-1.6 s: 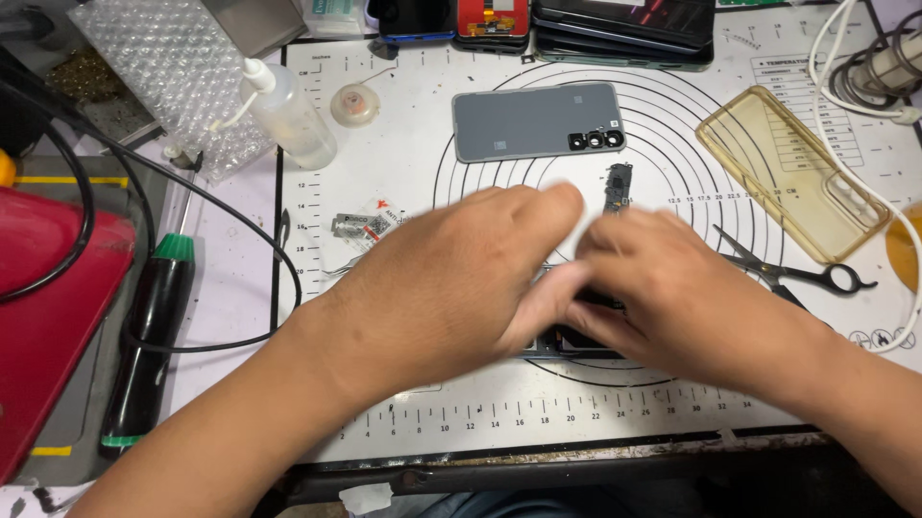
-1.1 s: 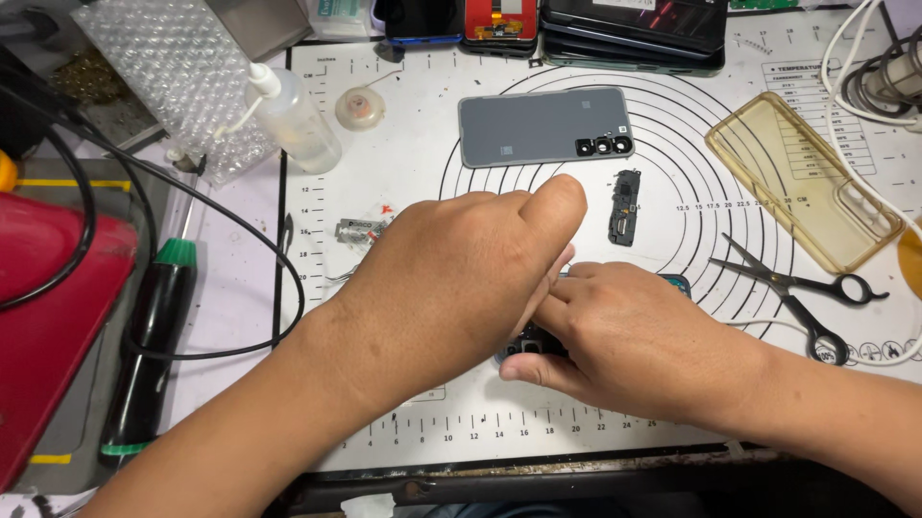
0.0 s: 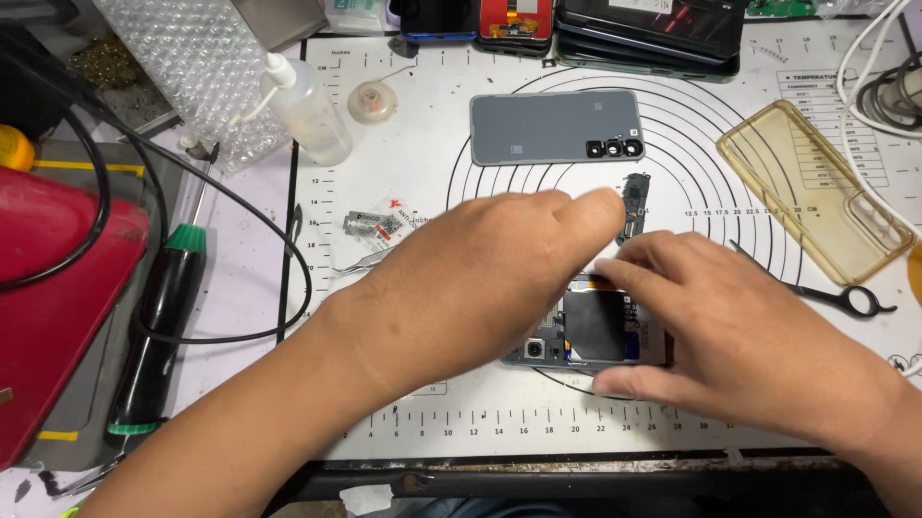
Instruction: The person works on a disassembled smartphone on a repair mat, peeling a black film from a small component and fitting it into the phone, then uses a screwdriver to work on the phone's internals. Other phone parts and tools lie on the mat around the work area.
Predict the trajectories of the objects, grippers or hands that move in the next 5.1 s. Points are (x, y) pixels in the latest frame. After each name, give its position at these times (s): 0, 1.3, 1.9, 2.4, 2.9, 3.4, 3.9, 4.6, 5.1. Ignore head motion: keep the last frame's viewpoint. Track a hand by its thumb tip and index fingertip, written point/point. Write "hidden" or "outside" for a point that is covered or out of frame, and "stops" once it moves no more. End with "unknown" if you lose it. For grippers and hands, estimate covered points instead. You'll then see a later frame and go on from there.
opened smartphone body: (588, 325) (628, 304) (641, 327) (624, 337) (623, 347) (633, 350) (635, 341) (640, 345) (600, 362)
left hand: (566, 273)/(583, 244) (616, 270)/(612, 283) (630, 277)/(638, 269) (611, 282)/(590, 299) (606, 288)/(581, 307) (607, 293)/(603, 305) (618, 282)/(605, 288) (613, 276)/(590, 290) (554, 289)/(527, 293)
right hand: (605, 385)/(608, 266) (606, 371)/(631, 250) (654, 297)/(638, 282) (634, 301)/(624, 293) (629, 309)/(628, 307) (634, 312)/(620, 296) (639, 300)/(629, 294) (649, 279)/(632, 270) (667, 230)/(666, 218)

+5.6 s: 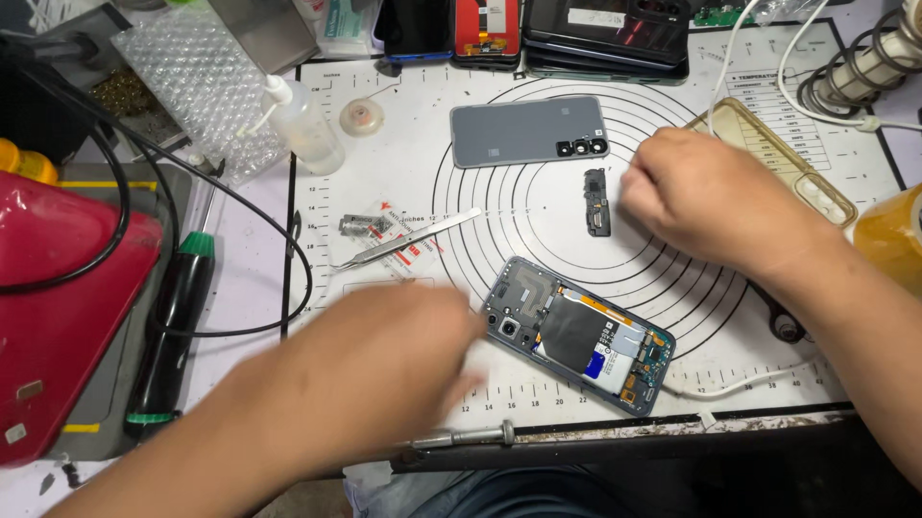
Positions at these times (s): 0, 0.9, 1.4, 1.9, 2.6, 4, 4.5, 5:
silver precision screwdriver: (458, 436) (551, 202) hidden hidden hidden hidden hidden hidden
left hand: (484, 386)/(459, 364) (562, 237)/(553, 139) (544, 232)/(552, 163) (543, 236)/(590, 155) (551, 233)/(530, 210) (528, 244)/(543, 213) (528, 247)/(525, 224) (496, 196)/(494, 187)
right hand: (621, 177)/(643, 179) (566, 256)/(574, 239) (573, 245)/(566, 218) (555, 282)/(549, 271) (690, 131)/(693, 118) (596, 288)/(600, 274) (574, 327)/(579, 320) (541, 217)/(549, 223)

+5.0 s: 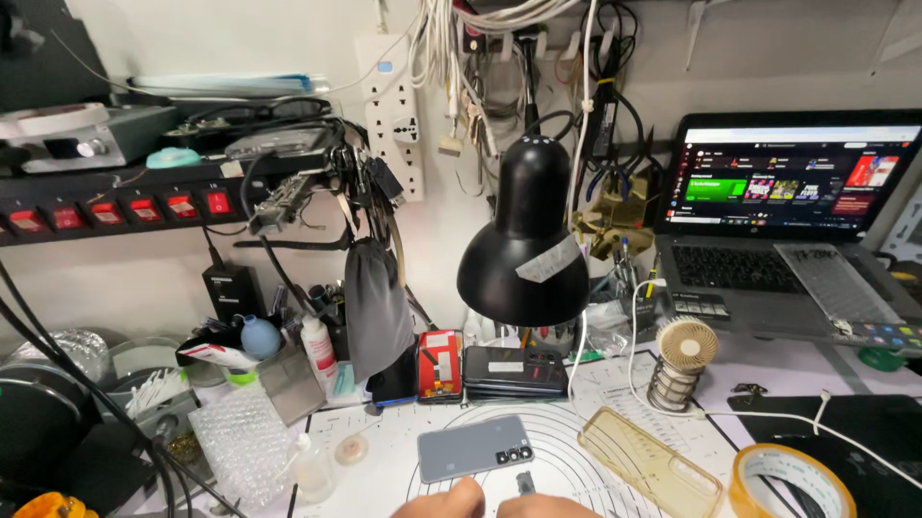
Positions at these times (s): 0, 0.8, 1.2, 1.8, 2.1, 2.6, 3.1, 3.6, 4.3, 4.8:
silver precision screwdriver: hidden (420, 506) hidden hidden hidden hidden hidden (400, 474) (410, 465) (408, 472)
small black speaker module: (526, 485) (526, 485) (526, 485) (526, 485) (526, 485) (502, 492) (478, 491) stops
grey phone back cover: (474, 448) (474, 448) (474, 448) (474, 448) (474, 448) (474, 448) (463, 436) (443, 442) stops
left hand: (467, 516)/(464, 506) outside/(428, 482) outside outside outside outside outside (433, 491)/(405, 474) (425, 473)/(398, 461) (420, 478)/(399, 464)
right hand: outside outside outside outside (521, 469)/(540, 465) (525, 495)/(528, 480) (520, 465)/(522, 460) (510, 461)/(514, 470) (512, 454)/(499, 467) (508, 457)/(491, 476)

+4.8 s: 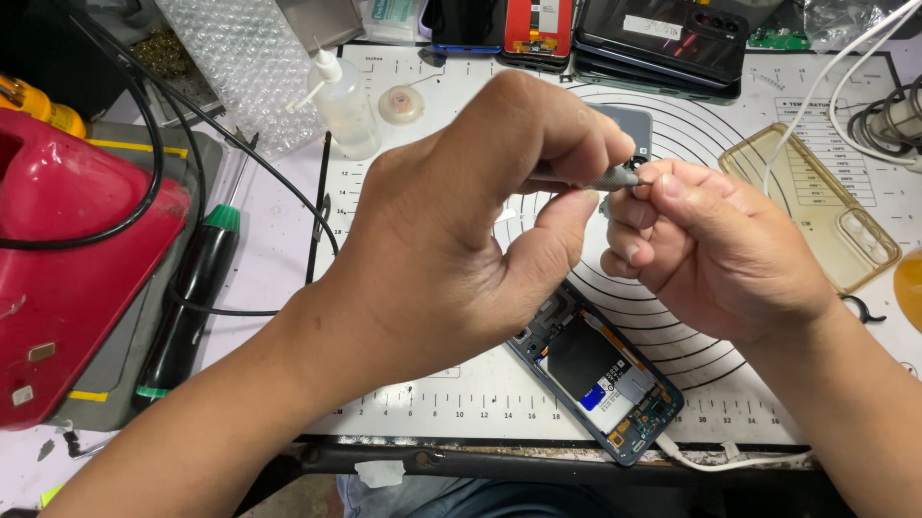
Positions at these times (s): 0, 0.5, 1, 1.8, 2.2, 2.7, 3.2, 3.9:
silver precision screwdriver: (581, 177) hidden hidden hidden hidden hidden hidden (513, 261)
small black speaker module: (636, 221) (636, 221) (636, 221) (635, 222) (620, 236) (620, 236) (620, 236) hidden
left hand: (594, 191)/(576, 158) (501, 288)/(508, 276) (504, 301)/(529, 287) (506, 308)/(505, 271) (516, 313)/(514, 287) (504, 330)/(528, 302) (519, 316)/(538, 292) (541, 285)/(528, 243)
right hand: (682, 181)/(643, 202) (526, 329)/(487, 309) (539, 335)/(507, 321) (656, 228)/(652, 213) (626, 205)/(644, 212) (568, 318)/(558, 306) (554, 322)/(536, 308) (570, 295)/(539, 248)

